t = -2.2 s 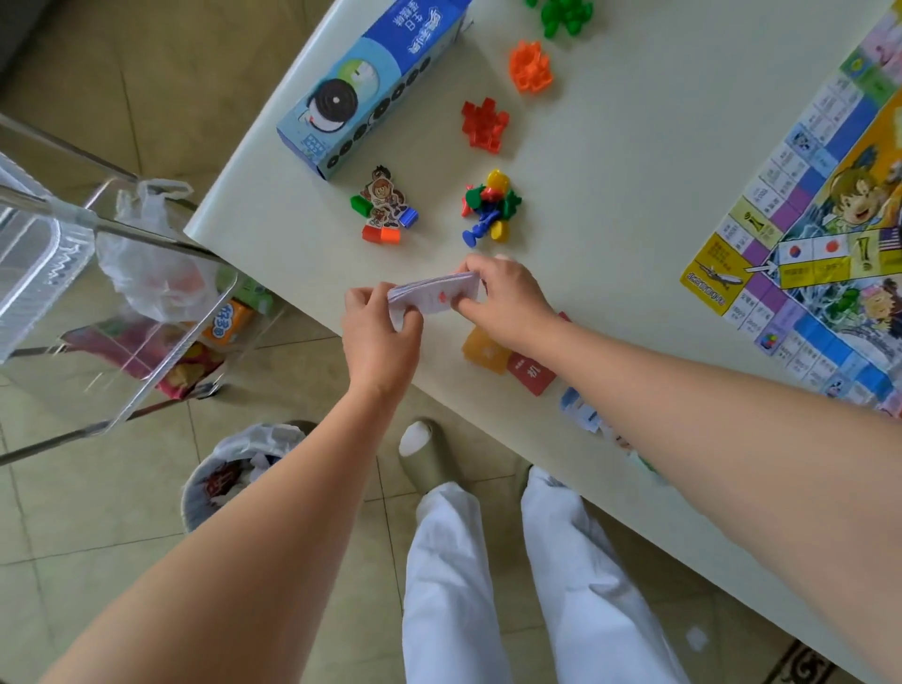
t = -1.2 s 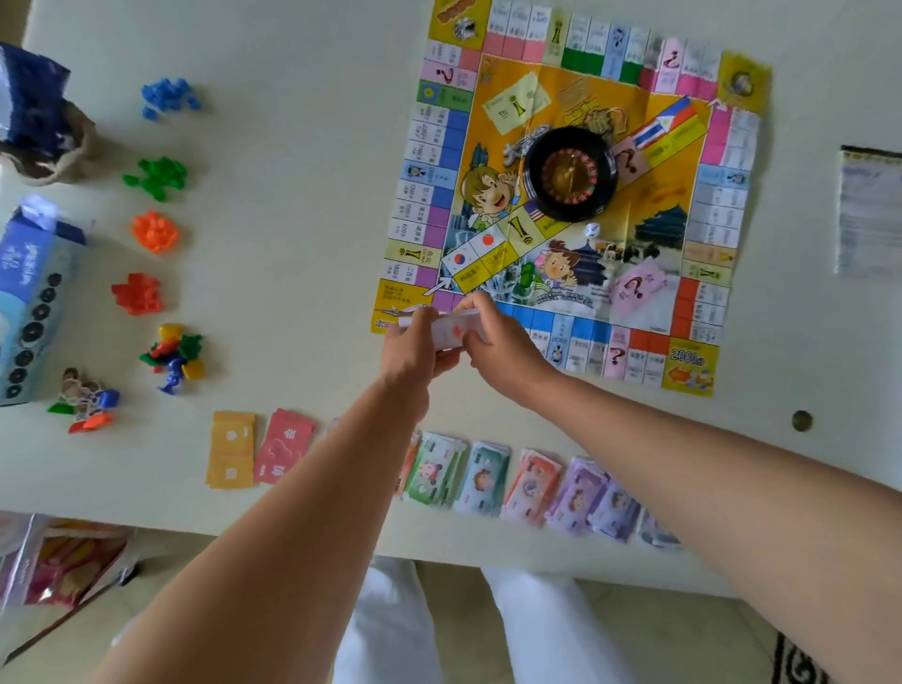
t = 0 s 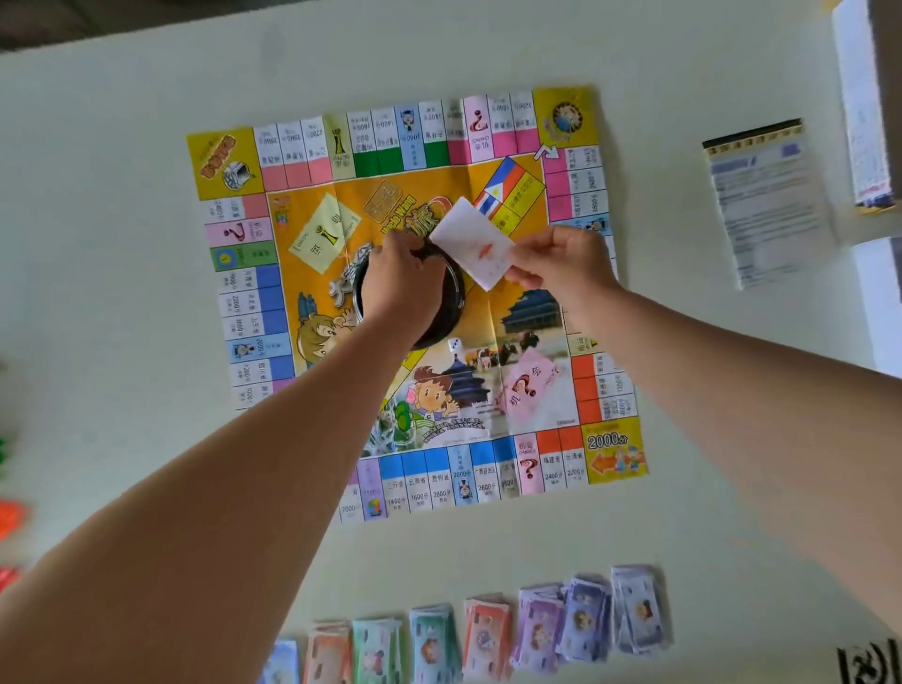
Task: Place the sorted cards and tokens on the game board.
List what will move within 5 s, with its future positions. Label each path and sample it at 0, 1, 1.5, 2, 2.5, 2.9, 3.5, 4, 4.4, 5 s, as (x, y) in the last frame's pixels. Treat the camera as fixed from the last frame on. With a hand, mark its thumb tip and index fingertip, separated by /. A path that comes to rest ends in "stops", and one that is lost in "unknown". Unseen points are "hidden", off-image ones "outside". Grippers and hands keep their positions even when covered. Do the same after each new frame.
stack of orange cards: outside outside outside outside outside outside outside (340, 488) (375, 466) (381, 439)
left hand: (431, 254)/(426, 241) (442, 278)/(457, 276) (274, 605)/(292, 591) outside outside outside outside (298, 532)/(301, 516) (338, 499)/(343, 483) (346, 457)/(355, 454)
right hand: (508, 257)/(517, 255) (487, 280)/(475, 267) (295, 579)/(283, 583) outside/(123, 674) outside outside outside (351, 501)/(342, 493) (396, 471)/(383, 468) (388, 444)/(395, 440)

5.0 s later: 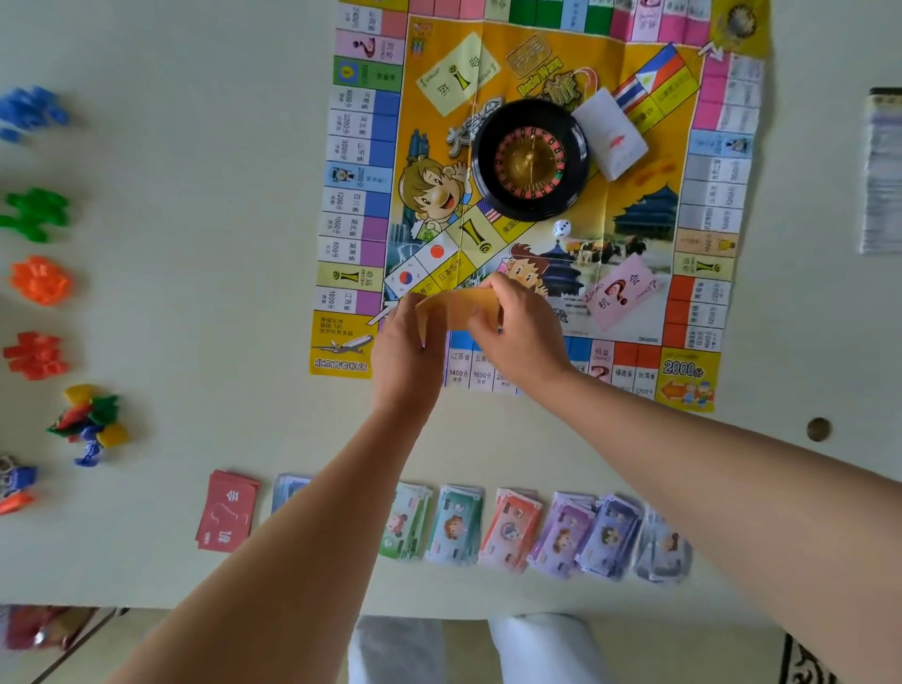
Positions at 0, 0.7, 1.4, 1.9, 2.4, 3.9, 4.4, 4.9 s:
stack of orange cards: (459, 307) (481, 200) (460, 82) (452, 76) (458, 71) stops
stack of red cards: (227, 511) (227, 511) (227, 511) (227, 511) (227, 511) (219, 597) (178, 531) (224, 469)
left hand: (432, 305)/(437, 309) (452, 197)/(454, 191) (437, 127)/(455, 85) (428, 134)/(442, 93) (317, 380)/(339, 370) (217, 611)/(210, 608) (154, 559)/(144, 555) (201, 505)/(199, 477)
right hand: (475, 305)/(482, 305) (512, 190)/(511, 184) (491, 61)/(493, 36) (475, 95)/(462, 64) (351, 347)/(332, 355) (232, 600)/(205, 562) (195, 520)/(183, 519) (245, 466)/(230, 454)

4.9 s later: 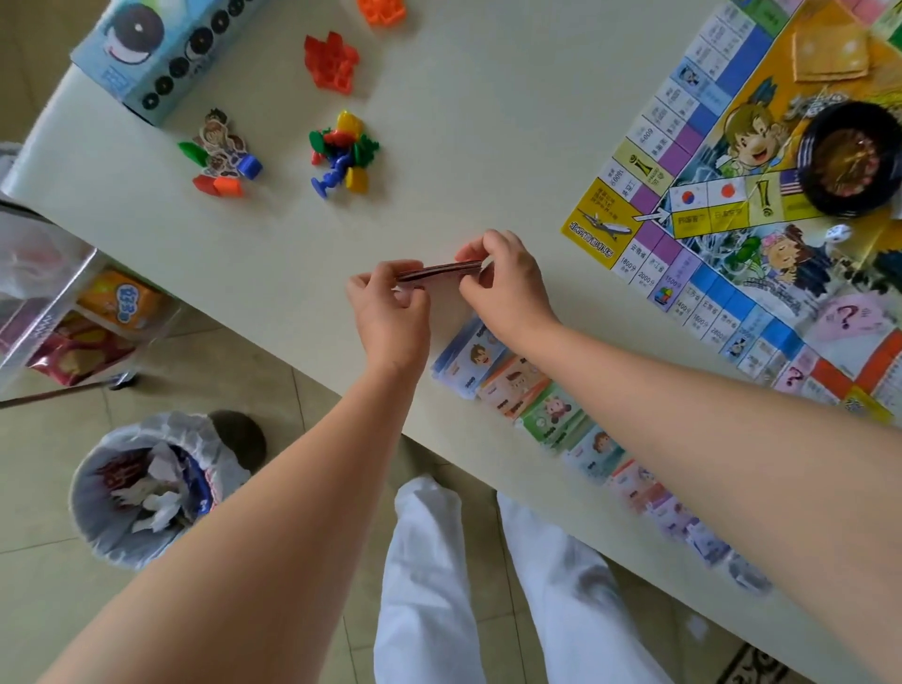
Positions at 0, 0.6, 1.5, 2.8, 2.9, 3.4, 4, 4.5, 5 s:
stack of red cards: (438, 272) (527, 253) (863, 305) (854, 316) stops
character token with green base: (199, 151) (199, 151) (199, 151) (199, 151) (199, 151) (199, 151) (201, 150) (201, 169) (201, 183)
character token with blue base: (244, 164) (244, 164) (244, 164) (244, 164) (244, 164) (244, 164) (248, 165) (263, 175) (275, 200)
left hand: (409, 290)/(419, 264) (503, 261)/(493, 262) (847, 280)/(814, 301) (718, 326)/(728, 323) (652, 333)/(666, 329) (325, 269)/(344, 257) (192, 148)/(188, 123) (194, 161)/(193, 152) (215, 197)/(186, 190)
right hand: (471, 277)/(462, 259) (547, 260)/(549, 261) (867, 314)/(864, 307) (790, 326)/(770, 306) (729, 330)/(704, 318) (432, 278)/(412, 263) (214, 144)/(225, 118) (249, 161)/(253, 157) (232, 181)/(264, 190)

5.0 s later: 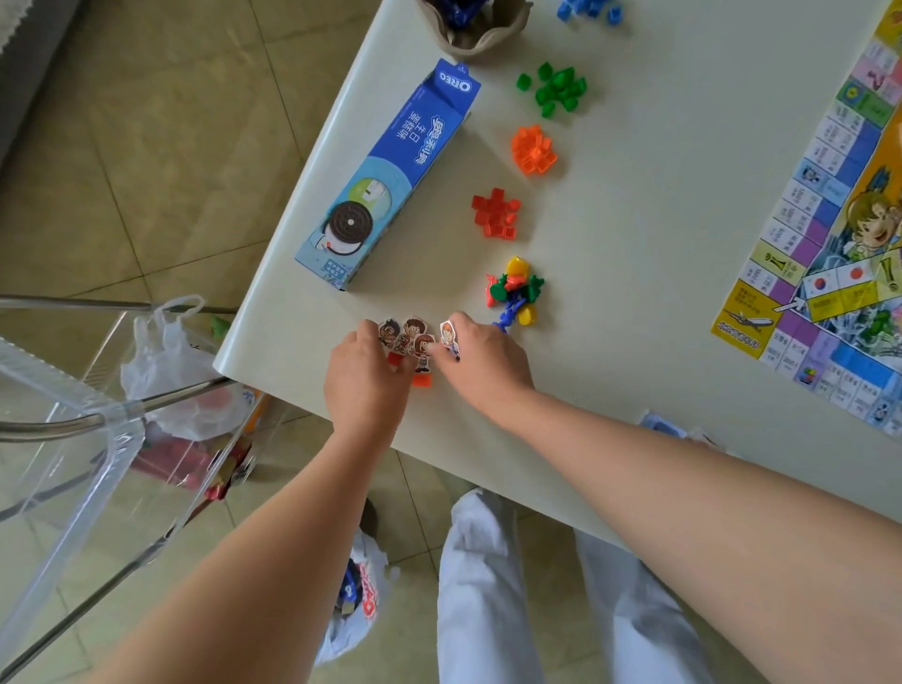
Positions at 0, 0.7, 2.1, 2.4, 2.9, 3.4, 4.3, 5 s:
character token with green base: (388, 336) (375, 349) (810, 395) outside outside outside outside outside
character token with blue base: (450, 338) (439, 348) (827, 405) outside outside outside outside outside
character token with orange base: (421, 371) (419, 369) (818, 414) outside outside outside outside outside
character token with red base: (402, 350) (396, 352) (835, 397) outside hidden hidden outside hidden
left hand: (408, 351)/(382, 348) (401, 360)/(387, 369) (840, 407)/(845, 428) outside outside outside outside outside
right hand: (431, 340)/(453, 340) (434, 353)/(447, 349) (819, 417)/(801, 421) outside outside outside outside outside

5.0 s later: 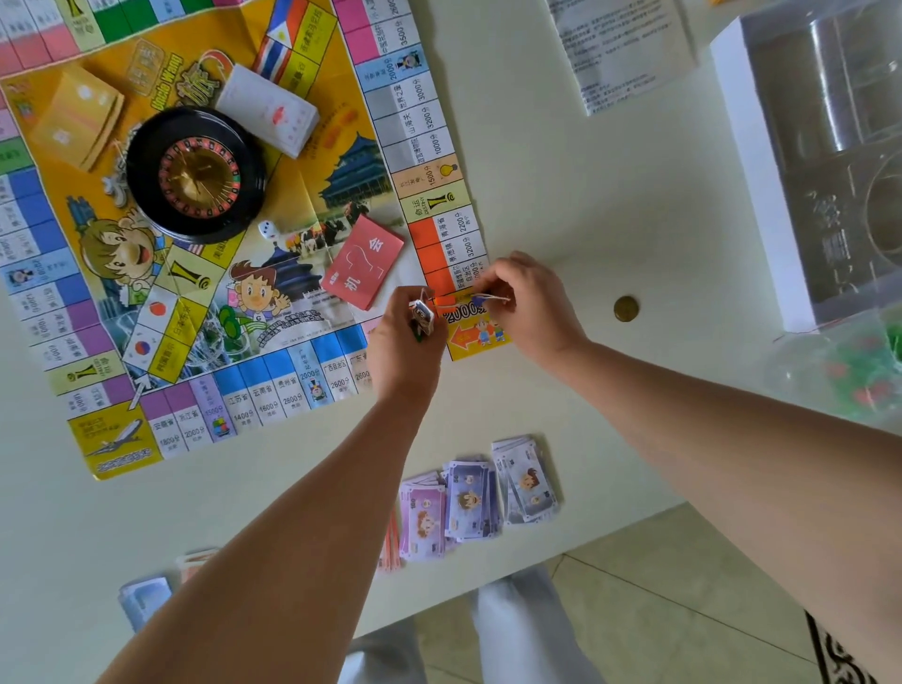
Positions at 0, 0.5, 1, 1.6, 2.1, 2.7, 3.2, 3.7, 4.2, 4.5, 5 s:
character token with green base: (420, 317) (426, 317) (427, 385) (439, 360) (462, 336) stops
character token with red base: hidden hidden (445, 378) (502, 330) (493, 320) (491, 320) stops
stack of blue play money: (145, 599) (145, 599) (145, 599) (145, 599) (145, 599) (145, 599) (145, 599) (145, 599) (154, 620) (153, 639) (165, 683)
left hand: (439, 311)/(432, 295) (446, 311)/(429, 295) (467, 385)/(453, 404) (448, 357)/(452, 349) (455, 340)/(442, 323) (455, 336)/(453, 301) (404, 389)/(404, 351) (205, 585)/(220, 562) outside outside/(194, 673) outside/(200, 661)
right hand: (490, 300)/(480, 290) (487, 301)/(483, 270) (460, 400)/(452, 386) (499, 334)/(500, 331) (491, 325)/(505, 301) (485, 330)/(478, 293) (542, 368)/(547, 341) (259, 569)/(240, 563) (175, 615)/(132, 563) (174, 620)/(120, 577) outside/(129, 660)

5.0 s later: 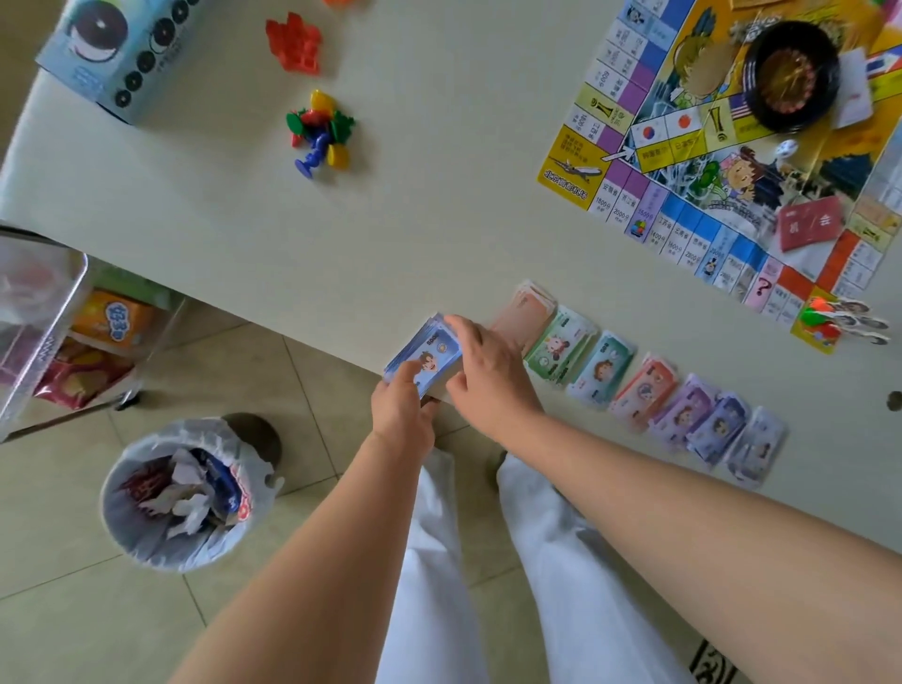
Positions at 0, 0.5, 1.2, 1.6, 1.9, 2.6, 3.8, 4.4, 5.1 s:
stack of blue play money: (424, 355) (401, 349) (441, 288) (503, 238) (571, 256) (626, 295) (486, 43) outside outside
blue play banknote: hidden hidden hidden hidden hidden (667, 296) hidden (661, 316) (661, 316)
blue play banknote: hidden hidden hidden hidden hidden hidden hidden (605, 2) outside
left hand: (425, 366)/(418, 368) (387, 352)/(392, 347) (414, 287)/(418, 278) (501, 244)/(488, 235) (594, 254)/(614, 237) (642, 293)/(651, 282) (499, 53)/(519, 36) (623, 6)/outside outside
right hand: (462, 367)/(446, 313) (424, 344)/(417, 325) (465, 285)/(460, 280) (510, 261)/(508, 259) (595, 263)/(592, 274) (692, 307)/(694, 308) (580, 36)/(582, 43) outside/(622, 2) outside

